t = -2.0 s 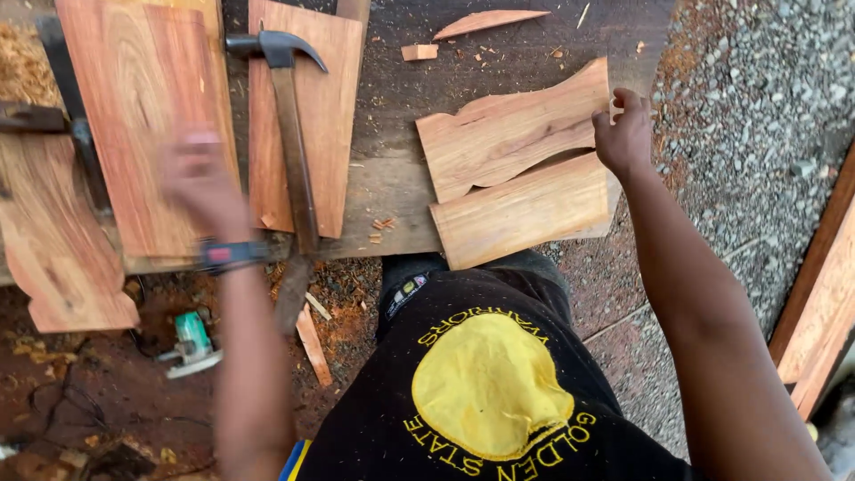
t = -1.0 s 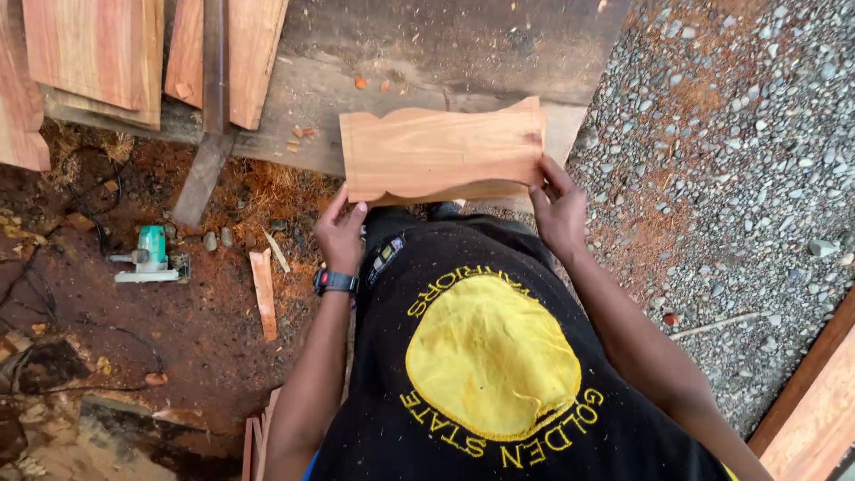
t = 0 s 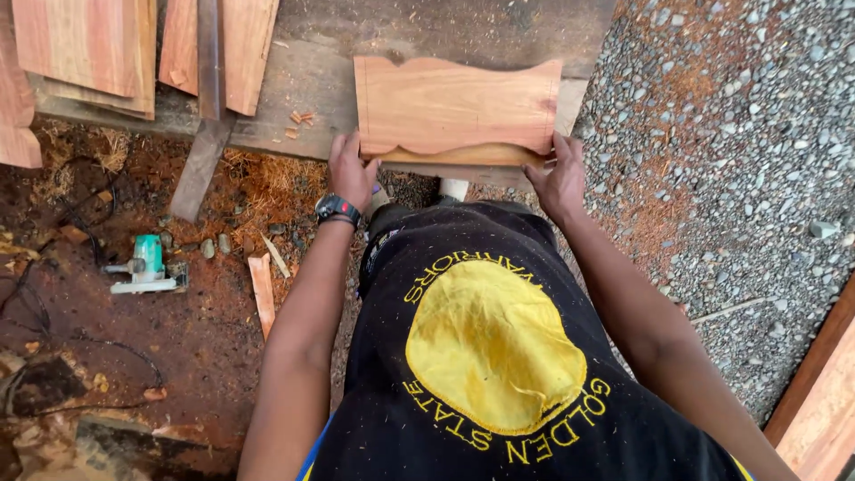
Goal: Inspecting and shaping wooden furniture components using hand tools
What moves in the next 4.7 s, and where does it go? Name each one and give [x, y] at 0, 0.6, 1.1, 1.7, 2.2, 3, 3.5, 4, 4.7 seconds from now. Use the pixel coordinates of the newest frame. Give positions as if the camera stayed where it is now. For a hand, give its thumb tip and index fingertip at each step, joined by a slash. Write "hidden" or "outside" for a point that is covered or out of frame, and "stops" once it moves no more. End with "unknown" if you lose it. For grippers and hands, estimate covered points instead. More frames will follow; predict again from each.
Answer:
wavy-edged wooden board: [457, 106] [461, 114] [460, 113] [451, 118] [450, 121] [427, 147] [435, 161] [460, 160] [461, 165]
left hand: [381, 164]/[363, 133] [373, 163]/[362, 140] [370, 156]/[371, 149] [367, 158]/[361, 144] [366, 164]/[358, 148] [358, 162]/[352, 149] [360, 161]/[360, 153] [367, 159]/[364, 149] [368, 164]/[369, 157]
right hand: [524, 167]/[555, 133] [531, 166]/[553, 148] [543, 169]/[545, 149] [550, 168]/[550, 155] [543, 173]/[548, 162] [540, 175]/[538, 173] [541, 173]/[537, 171] stops

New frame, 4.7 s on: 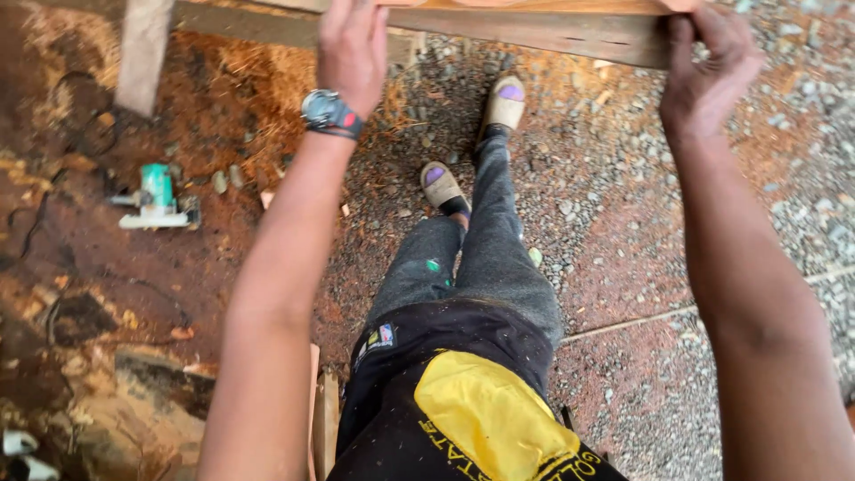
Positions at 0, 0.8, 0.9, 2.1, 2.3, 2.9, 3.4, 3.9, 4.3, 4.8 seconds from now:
wavy-edged wooden board: [534, 3] outside outside outside outside [532, 3] outside outside [556, 8] [558, 4]
left hand: [384, 8]/outside outside outside outside outside outside outside outside outside outside

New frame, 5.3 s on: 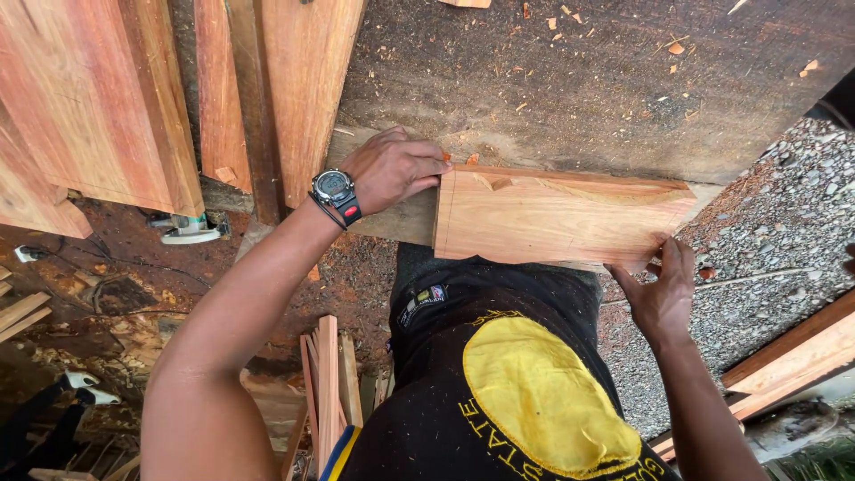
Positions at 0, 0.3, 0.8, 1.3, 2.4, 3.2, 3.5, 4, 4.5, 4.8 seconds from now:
wavy-edged wooden board: [558, 219] [559, 221] [541, 215] [515, 213] [516, 214] [545, 212] stops
left hand: [441, 181]/[450, 171] [439, 181]/[446, 171] [438, 170]/[457, 160] [650, 214]/[670, 188] [650, 216]/[664, 197] [161, 165]/[143, 157] [59, 193]/[52, 191] [7, 101]/[35, 114] [60, 152]/[68, 140] [206, 172]/[160, 149]
right hand: [610, 266]/[648, 261] [611, 268]/[663, 236] [608, 265]/[665, 236] [609, 268]/[645, 248] [614, 269]/[632, 256] [630, 267]/[651, 251] [591, 282]/[606, 273] [533, 296]/[541, 287] [536, 289]/[544, 275] [535, 284]/[545, 275]

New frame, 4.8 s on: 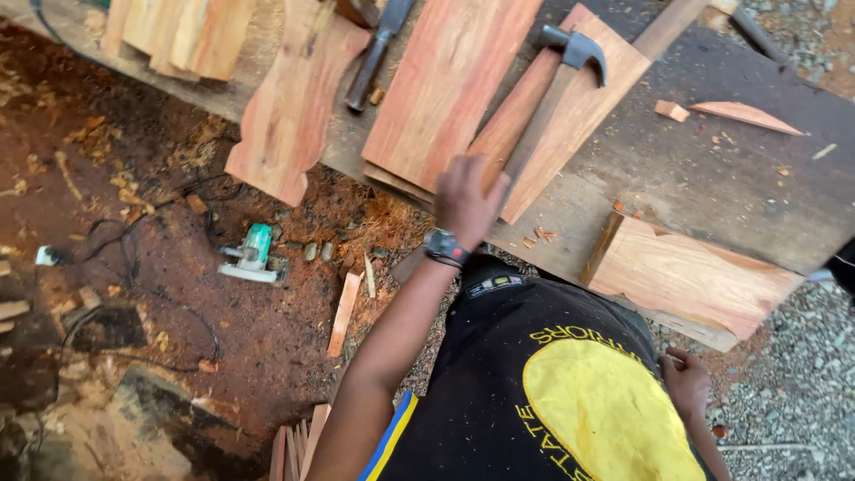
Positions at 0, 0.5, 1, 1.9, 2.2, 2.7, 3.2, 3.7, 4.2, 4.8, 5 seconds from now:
vase-shaped wooden board: [294, 103] [294, 103] [294, 103] [294, 103] [294, 103] [294, 103] [276, 113] [274, 126] [267, 106] stops
stack of reddish rectangular planks: [448, 80] [448, 80] [448, 80] [448, 80] [448, 80] [448, 80] [448, 80] [448, 80] [448, 80] [478, 123] [475, 121]
left hand: [494, 176]/[480, 152] [535, 194]/[533, 143] [540, 184]/[545, 135] [545, 186]/[553, 153] [548, 190]/[543, 159] [331, 196]/[292, 200] [215, 170]/[254, 180] [214, 191]/[251, 197] [324, 135]/[295, 125] [446, 214]/[438, 191] [428, 201]/[424, 184]
right hand: [663, 351]/[666, 347] [667, 350]/[668, 345] [674, 336]/[677, 328] [676, 303]/[679, 292] [685, 282]/[685, 271] [646, 266]/[648, 253] [504, 273]/[519, 262] [487, 275]/[498, 269] [480, 222]/[491, 219] [505, 217]/[515, 216] [486, 219]/[494, 220]

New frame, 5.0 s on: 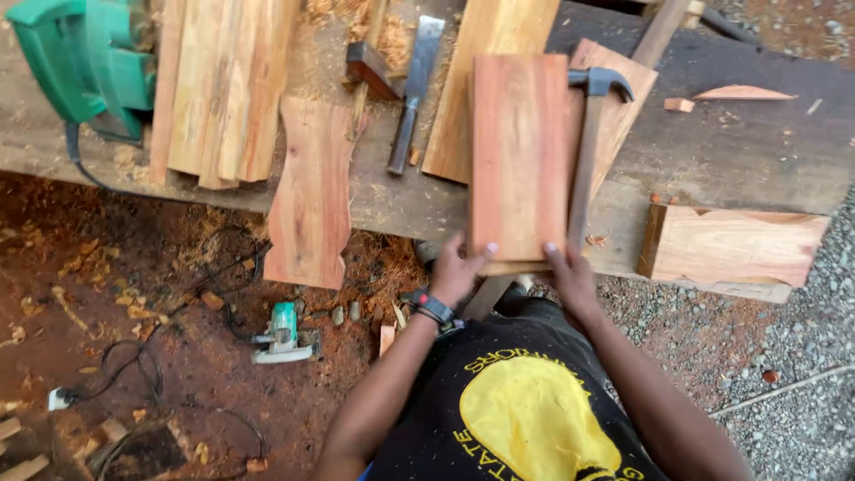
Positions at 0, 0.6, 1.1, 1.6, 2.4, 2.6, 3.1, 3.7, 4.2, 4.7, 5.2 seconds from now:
stack of reddish rectangular planks: [520, 158] [480, 82] stops
claw hammer: [586, 144] [585, 138] [578, 133] [671, 173] [572, 141] stops
tapered reddish wooden board: [611, 114] [574, 134] [561, 137] [641, 177] [560, 141] stops
long dark wooden stick: [660, 32] [512, 261] [528, 254] [572, 167] [484, 187] [487, 210] [229, 249] [6, 152] [13, 139] stops
bundle of pale wooden slats: [223, 88] [223, 88] [223, 88] [223, 88] [223, 88] [223, 88] [223, 88] [223, 88] [216, 72] [212, 66] [202, 50]
left hand: [501, 242]/[483, 226] [512, 229]/[497, 228] [524, 274]/[498, 247] [508, 270]/[479, 262] [455, 325]/[423, 327] [460, 359]/[423, 368] [312, 359]/[290, 383] [47, 266]/[69, 279] [204, 119]/[165, 129] [209, 159]/[175, 149] [433, 140]/[406, 103]
right hand: [548, 242]/[549, 240] [557, 225]/[585, 210] [567, 194]/[580, 189] [640, 243]/[641, 237] [561, 214]/[582, 217] [572, 223]/[593, 242] [561, 216]/[572, 214] [528, 238]/[554, 239] [531, 243]/[553, 246] [524, 246]/[541, 252] [518, 264]/[529, 270]

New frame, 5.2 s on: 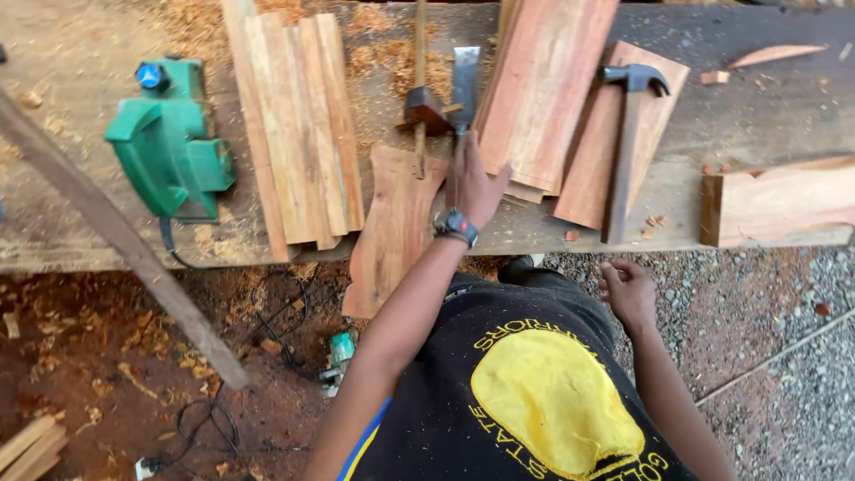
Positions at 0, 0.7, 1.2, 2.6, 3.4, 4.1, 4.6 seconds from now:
wooden marking gauge: [425, 110] [425, 110] [384, 99] hidden hidden [689, 137] [689, 137]
left hand: [511, 164]/[476, 134] [429, 148]/[405, 148] [387, 137]/[371, 134] [807, 213]/[835, 162] [825, 222]/outside [727, 219]/[717, 174] [729, 256]/[701, 229]
right hand: [603, 262]/[611, 264] [607, 288]/[612, 290] [611, 315]/[613, 318] [590, 429]/[581, 430] [625, 403]/[616, 400] [853, 267]/outside [851, 235]/outside

